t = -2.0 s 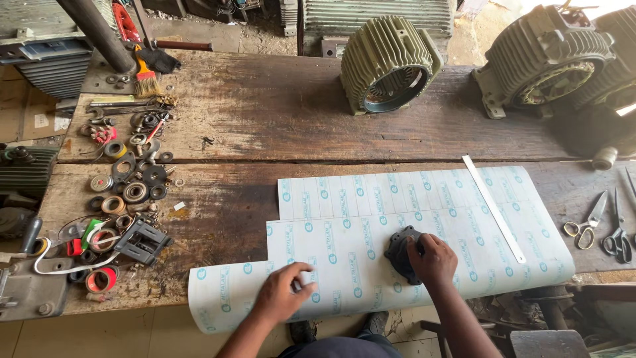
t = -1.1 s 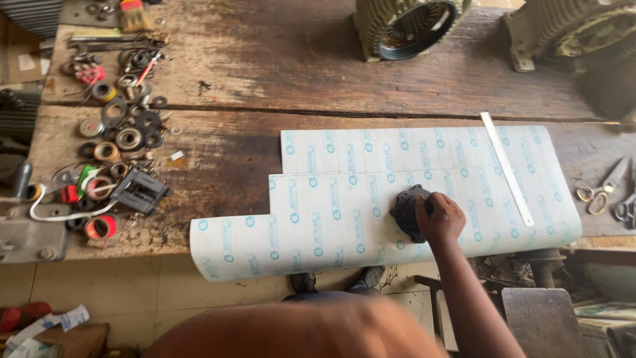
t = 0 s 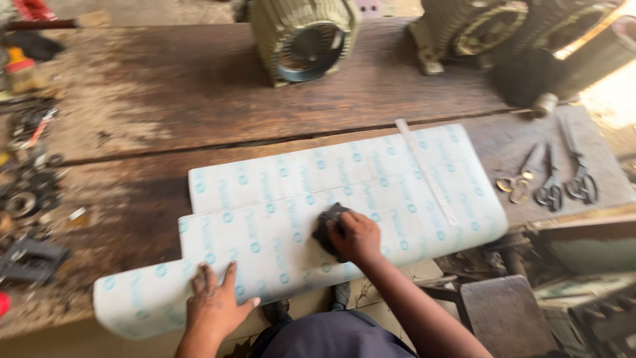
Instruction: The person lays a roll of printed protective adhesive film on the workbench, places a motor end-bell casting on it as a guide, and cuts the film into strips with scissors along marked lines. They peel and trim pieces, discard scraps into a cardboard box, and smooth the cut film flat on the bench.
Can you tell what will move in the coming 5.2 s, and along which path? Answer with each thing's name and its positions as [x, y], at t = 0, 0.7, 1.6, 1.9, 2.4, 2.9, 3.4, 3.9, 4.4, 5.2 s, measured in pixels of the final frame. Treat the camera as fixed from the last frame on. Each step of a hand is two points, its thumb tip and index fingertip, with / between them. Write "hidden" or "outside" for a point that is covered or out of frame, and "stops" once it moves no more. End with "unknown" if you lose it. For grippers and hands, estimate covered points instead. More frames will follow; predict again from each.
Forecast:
white printed film sheet: [308, 224] [318, 212] [305, 220] [304, 207] [303, 208] [316, 212] [329, 218] [316, 218] [309, 217] [313, 212]
dark metal end-bell casting: [338, 232] [337, 227] [329, 213] [327, 214] [325, 216] [325, 216] [323, 217] [328, 219] [332, 225] [324, 235]
left hand: [258, 300]/[231, 262] [268, 303]/[238, 255] [290, 287]/[271, 241] [309, 289]/[290, 237] [312, 276]/[286, 232] [316, 258]/[283, 230] [278, 261]/[255, 238] [292, 233]/[295, 212] [288, 224]/[291, 200] [267, 256]/[261, 230]
right hand: [331, 221]/[343, 226] [326, 239]/[343, 225] [318, 228]/[333, 212] [326, 227]/[337, 216] [387, 222]/[384, 215] [356, 224]/[357, 201] [321, 240]/[322, 192] [326, 238]/[329, 199] [328, 243]/[334, 205] [319, 260]/[332, 215]

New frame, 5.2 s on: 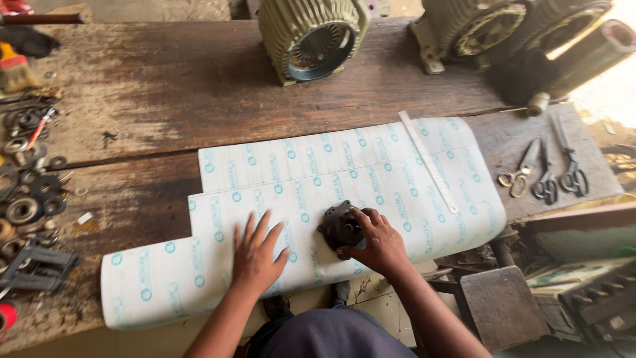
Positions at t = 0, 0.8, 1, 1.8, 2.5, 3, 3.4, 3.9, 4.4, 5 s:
steel ruler: [428, 162] [417, 167] [381, 174] [83, 217] hidden hidden hidden hidden hidden hidden
black-handled scissors: [546, 176] [546, 176] [546, 176] [546, 176] [546, 176] [546, 176] [547, 177] [519, 199] [482, 185] [504, 144]
left hand: [287, 250]/[280, 224] [340, 245]/[327, 227] [359, 232]/[349, 219] [97, 252]/[69, 236] [319, 266]/[312, 255] [460, 240]/[448, 224] [460, 248]/[452, 222] [464, 244]/[450, 216] [471, 233]/[451, 210] [478, 169]/[455, 162]
right hand: [341, 252]/[353, 207] [417, 190]/[419, 184] [392, 209]/[385, 204] [118, 240]/[125, 227] [326, 253]/[322, 250] [519, 185]/[530, 175] [538, 191]/[555, 187] [528, 220]/[519, 211] [500, 195]/[488, 194] [535, 141]/[519, 145]

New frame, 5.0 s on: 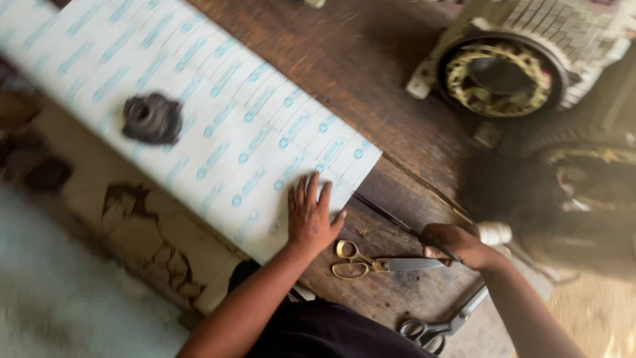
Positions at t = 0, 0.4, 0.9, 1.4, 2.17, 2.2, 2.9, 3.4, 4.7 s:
black-handled scissors: [407, 229] [413, 218] [398, 212] [393, 205] [391, 203] [391, 203] [392, 198] stops
left hand: [342, 213]/[325, 182] [351, 204]/[326, 172] [354, 201]/[309, 169] [350, 202]/[305, 172] [350, 201]/[306, 171] stops
right hand: [425, 252]/[424, 249] [432, 240]/[433, 240] [417, 232]/[413, 229] [409, 229]/[409, 224] [404, 228]/[405, 221] [404, 228]/[405, 221] [406, 221]/[408, 219] [405, 221]/[409, 218] [410, 228]/[412, 222]

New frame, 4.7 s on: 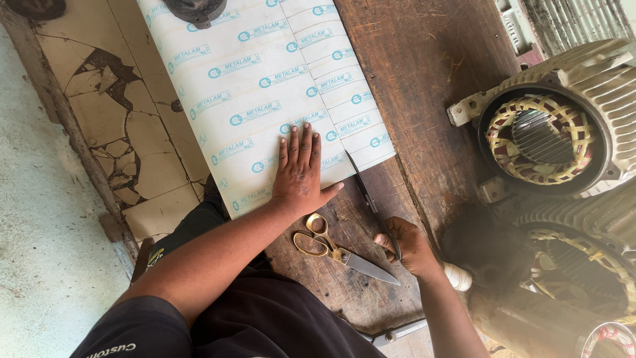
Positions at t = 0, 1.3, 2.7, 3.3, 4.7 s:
white printed film sheet: [268, 94] [268, 94] [268, 94] [268, 94] [253, 65]
black-handled scissors: [374, 207] [370, 191] [365, 177] [359, 164] [354, 149]
left hand: [338, 183]/[312, 133] [343, 184]/[317, 138] [343, 186]/[319, 140] [342, 183]/[318, 139] [333, 177]/[323, 145]
right hand: [376, 237]/[379, 234] [372, 217]/[377, 217] [365, 202]/[373, 204] [361, 184]/[365, 189] [355, 168]/[362, 176]

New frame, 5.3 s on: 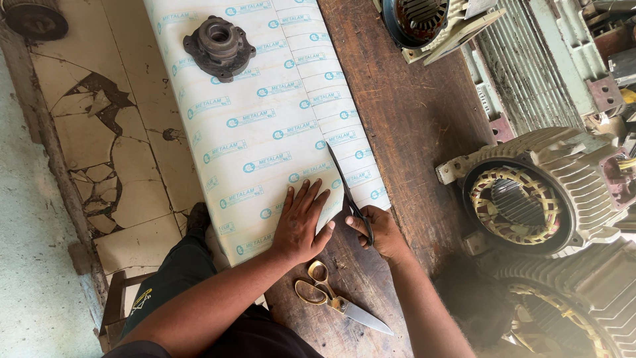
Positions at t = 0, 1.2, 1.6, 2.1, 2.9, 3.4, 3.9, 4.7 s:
white printed film sheet: [268, 119] [265, 120] [265, 122] [260, 112] [258, 116] [253, 106] [254, 107] [247, 105]
black-handled scissors: [350, 197] [345, 185] [344, 185] [339, 170] [337, 172] [333, 158] [333, 158] [331, 147]
left hand: [331, 221]/[323, 191] [325, 219]/[327, 195] [322, 218]/[325, 195] [312, 213]/[318, 192] [309, 214]/[314, 212] [303, 210]/[307, 185] [302, 214]/[303, 220] [296, 217]/[287, 224]
right hand: [348, 217]/[355, 224] [342, 204]/[349, 207] [340, 207]/[350, 210] [335, 187]/[342, 191] [332, 188]/[340, 192] [329, 175]/[336, 180] [330, 175]/[339, 180] [327, 162]/[333, 167]

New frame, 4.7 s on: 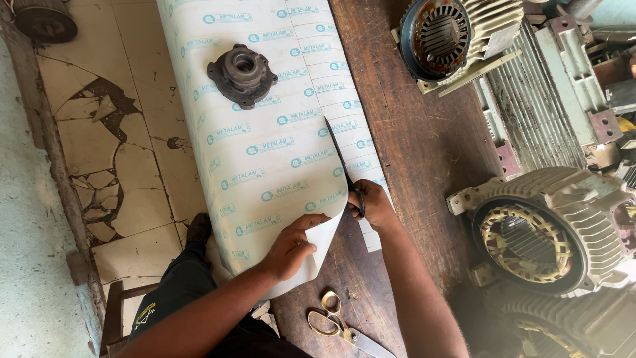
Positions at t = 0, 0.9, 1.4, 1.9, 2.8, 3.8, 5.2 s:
white printed film sheet: [270, 134] [266, 116] [266, 108] [263, 101] stops
black-handled scissors: [347, 175] [344, 166] [341, 155] [342, 159] [342, 149] [339, 138] [333, 120]
left hand: [313, 246]/[303, 253] [309, 249]/[326, 223] [306, 250]/[324, 227] [305, 250]/[316, 247] [303, 153]/[305, 125] [307, 139]/[309, 115] [305, 128]/[308, 108]
right hand: [343, 190]/[348, 195] [340, 179]/[346, 185] [342, 172]/[344, 176] [341, 175]/[345, 179] [340, 166]/[344, 171] [338, 155]/[341, 160] [332, 135]/[335, 141]

